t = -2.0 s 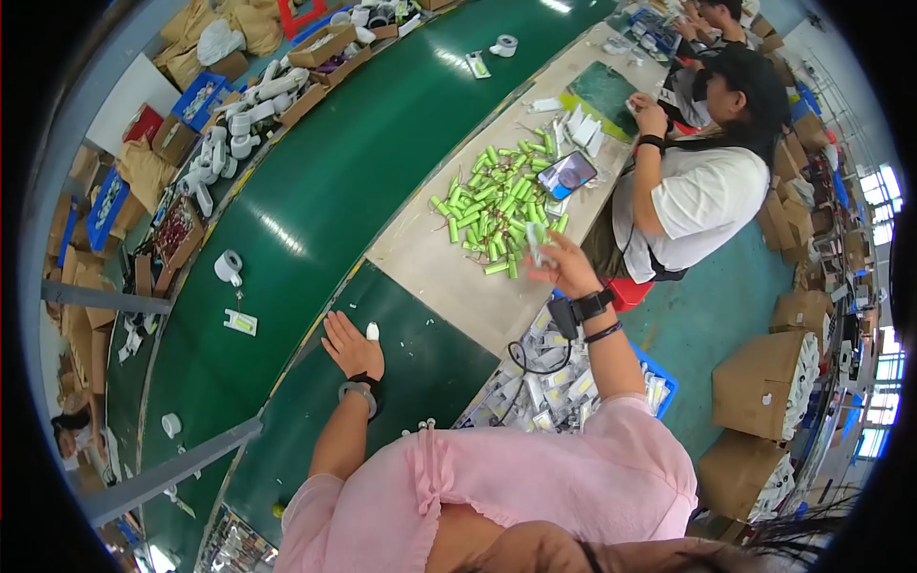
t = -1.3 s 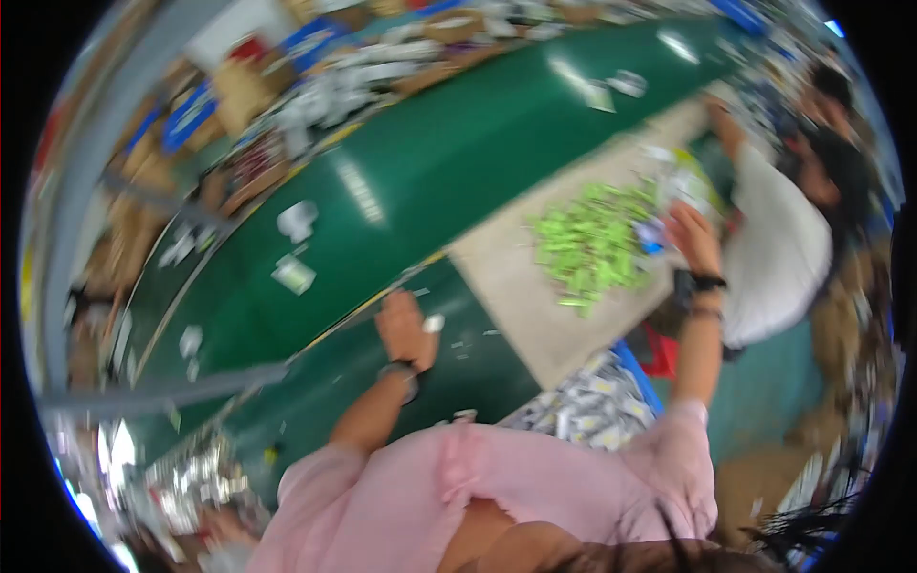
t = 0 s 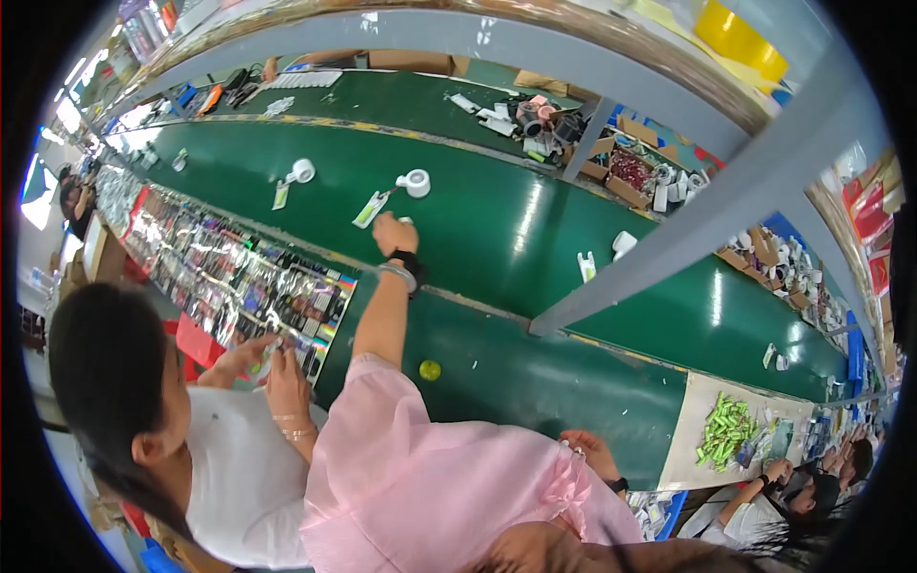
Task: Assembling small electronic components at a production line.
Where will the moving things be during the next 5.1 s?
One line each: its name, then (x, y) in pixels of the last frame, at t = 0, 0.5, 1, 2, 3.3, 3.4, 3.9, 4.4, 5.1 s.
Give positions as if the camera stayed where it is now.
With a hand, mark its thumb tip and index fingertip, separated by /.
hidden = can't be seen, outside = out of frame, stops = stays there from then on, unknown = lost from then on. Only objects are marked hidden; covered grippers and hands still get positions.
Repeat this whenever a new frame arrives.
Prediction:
white handheld fan assembly with green battery: (396, 195) (398, 191) (461, 302) (562, 424) (587, 465) (588, 464) (590, 475) (510, 359) (432, 242)
left hand: (400, 221)/(390, 213) (386, 213)/(377, 211) (466, 287)/(468, 278) (562, 398)/(574, 379) (582, 453)/(601, 415) (581, 451)/(596, 410) (578, 452)/(595, 421) (495, 313)/(514, 315) (422, 223)/(407, 218)
right hand: (571, 439)/(563, 436) (566, 444)/(560, 440) (553, 389)/(552, 373) (589, 418)/(600, 417) (584, 443)/(593, 442) (584, 445)/(593, 444) (581, 453)/(590, 454) (573, 422)/(580, 408) (571, 321)/(570, 308)

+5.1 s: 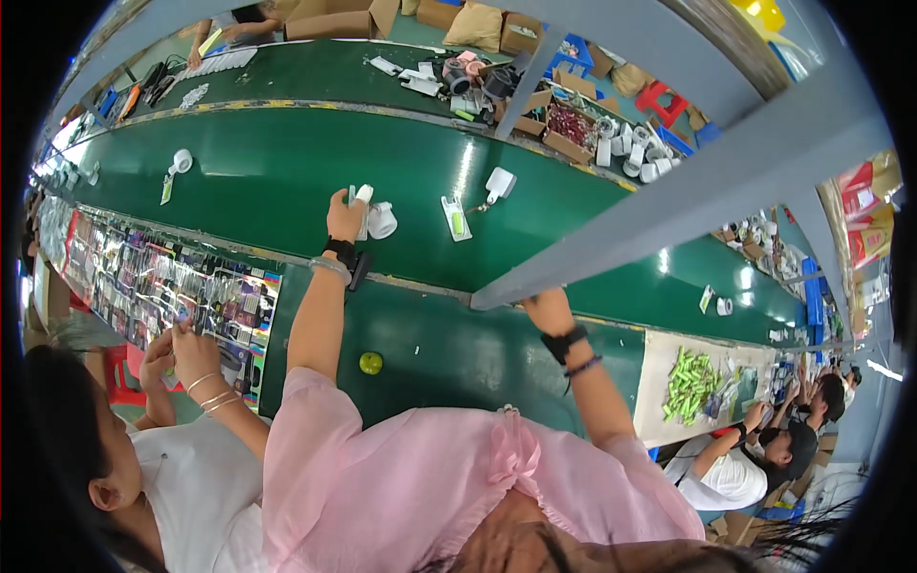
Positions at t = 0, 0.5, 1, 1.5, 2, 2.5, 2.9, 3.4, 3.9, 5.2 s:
white handheld fan assembly with green battery: (479, 199) (496, 207) (537, 332) (535, 428) (546, 430) (550, 431) (542, 408) (543, 418) (553, 425) (559, 440)
left hand: (358, 195)/(343, 191) (409, 249)/(417, 255) (516, 349)/(523, 315) (541, 420)/(558, 385) (534, 457)/(572, 391) (549, 453)/(573, 418) (552, 409)/(562, 398) (554, 434)/(567, 408) (541, 446)/(576, 418) (551, 454)/(578, 430)
right hand: (522, 294)/(520, 280) (498, 214)/(505, 216) (553, 358)/(544, 346) (558, 449)/(551, 434) (567, 441)/(565, 426) (568, 452)/(565, 437) (585, 427)/(595, 421) (575, 443)/(580, 445) (568, 449)/(576, 450) (571, 456)/(576, 457)

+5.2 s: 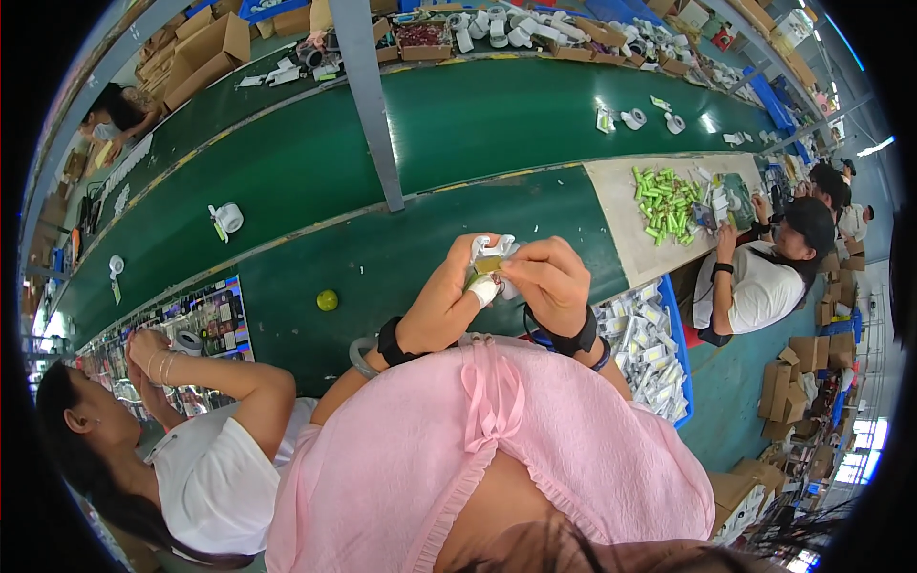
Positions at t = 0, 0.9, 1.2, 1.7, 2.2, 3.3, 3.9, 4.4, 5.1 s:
white handheld fan assembly with green battery: (490, 264) (489, 273) (489, 268) (507, 253) (483, 166) (420, 150) (402, 148) stops
white handheld fan assembly with green battery: (620, 120) (620, 120) (620, 120) (620, 120) (620, 120) (608, 126) (596, 211) (627, 250) (684, 229)
left hand: (486, 280)/(498, 241) (488, 275)/(501, 245) (481, 271)/(494, 254) (497, 238)/(503, 235) (478, 143)/(482, 150) (407, 179)/(406, 164) (483, 193)/(496, 201) (509, 231)/(513, 237) (537, 267)/(544, 235)
right hand: (510, 272)/(506, 265) (505, 278)/(505, 274) (499, 286)/(498, 276) (514, 254)/(520, 228) (555, 184)/(558, 175) (570, 131)/(569, 130) (522, 201)/(514, 201) (539, 244)/(538, 231) (555, 265)/(564, 258)

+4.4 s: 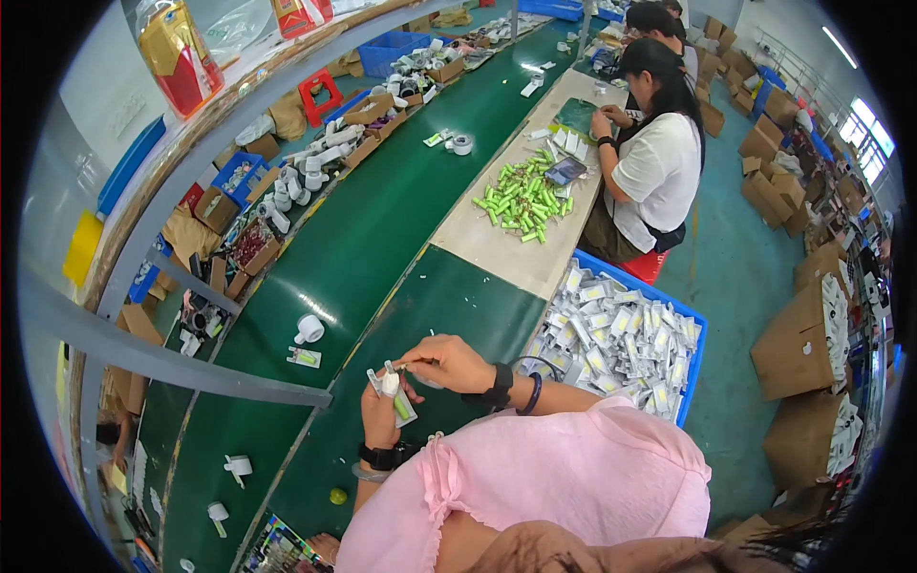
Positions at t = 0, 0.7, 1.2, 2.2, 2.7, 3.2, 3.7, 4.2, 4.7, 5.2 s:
white handheld fan assembly with green battery: (397, 393) (387, 411) (386, 410) (395, 406) (404, 400) (409, 399) (402, 390) (397, 374) (340, 342) (319, 347)
left hand: (391, 375)/(402, 372) (408, 402)/(398, 373) (418, 411)/(403, 377) (423, 404)/(407, 369) (428, 398)/(416, 367) (432, 398)/(425, 369) (415, 388)/(414, 364) (403, 371)/(400, 356) (332, 332)/(330, 326) (310, 351)/(309, 353)
right hand: (413, 370)/(405, 360) (418, 391)/(415, 385) (421, 402)/(410, 399) (427, 401)/(418, 395) (433, 396)/(422, 390) (436, 397)/(421, 392) (428, 385)/(416, 377) (432, 372)/(421, 357) (443, 379)/(441, 374) (442, 362)/(446, 369)

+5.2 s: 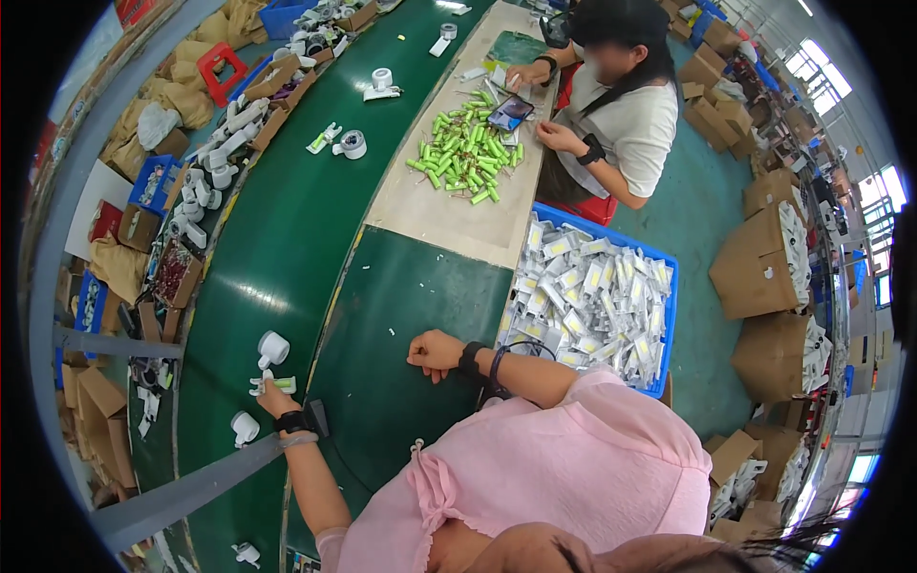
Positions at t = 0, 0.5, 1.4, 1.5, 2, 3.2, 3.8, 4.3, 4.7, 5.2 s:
white handheld fan assembly with green battery: (274, 367) (264, 400) stops
white handheld fan assembly with green battery: (340, 142) (340, 142) (340, 142) (340, 142) (317, 156) (425, 504) (405, 519) (403, 536) (386, 549) (371, 534)
left hand: (267, 374)/(266, 375) (344, 391)/(361, 392) (352, 404)/(372, 408) (351, 404)/(372, 408) (357, 410)/(381, 416) (405, 456)/(366, 426) (395, 469)/(375, 448) (368, 470)/(379, 441) (388, 495)/(369, 461) (384, 486)/(361, 458)
right hand: (411, 359)/(416, 364) (408, 358)/(414, 363) (365, 248)/(365, 242) (361, 228)/(359, 219) (320, 180)/(328, 161) (383, 435)/(388, 456) (408, 457)/(408, 447) (405, 471)/(389, 471) (407, 475)/(395, 481) (392, 474)/(384, 480)

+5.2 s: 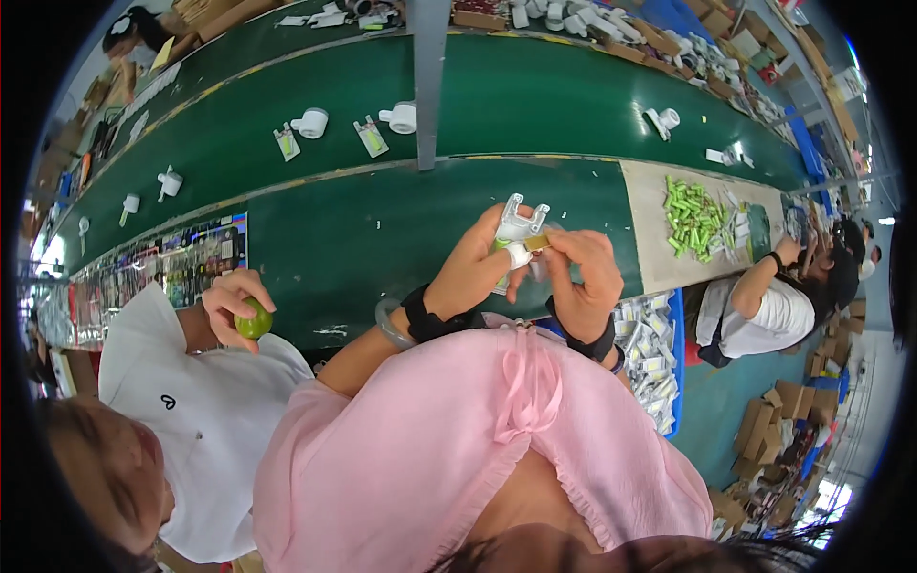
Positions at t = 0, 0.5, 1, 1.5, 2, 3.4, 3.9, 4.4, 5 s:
white handheld fan assembly with green battery: (517, 244) (520, 234) (525, 235) (528, 238) (524, 242) (501, 126) (450, 117) stops
white handheld fan assembly with green battery: (662, 122) (662, 122) (662, 122) (662, 122) (662, 122) (662, 122) (618, 128) (563, 143) (526, 248)
left hand: (520, 247)/(532, 215) (514, 248)/(526, 209) (518, 252)/(532, 214) (530, 256)/(538, 214) (524, 244)/(535, 220) (493, 113)/(494, 122) (484, 158)/(476, 139) (545, 187)/(540, 141) (543, 256)/(535, 225)
right hand: (547, 249)/(554, 240) (540, 247)/(545, 239) (537, 246)/(544, 237) (538, 245)/(544, 241) (536, 250)/(540, 247) (605, 158)/(606, 154) (616, 134)/(628, 127) (597, 139)/(589, 141) (578, 218)/(552, 234)

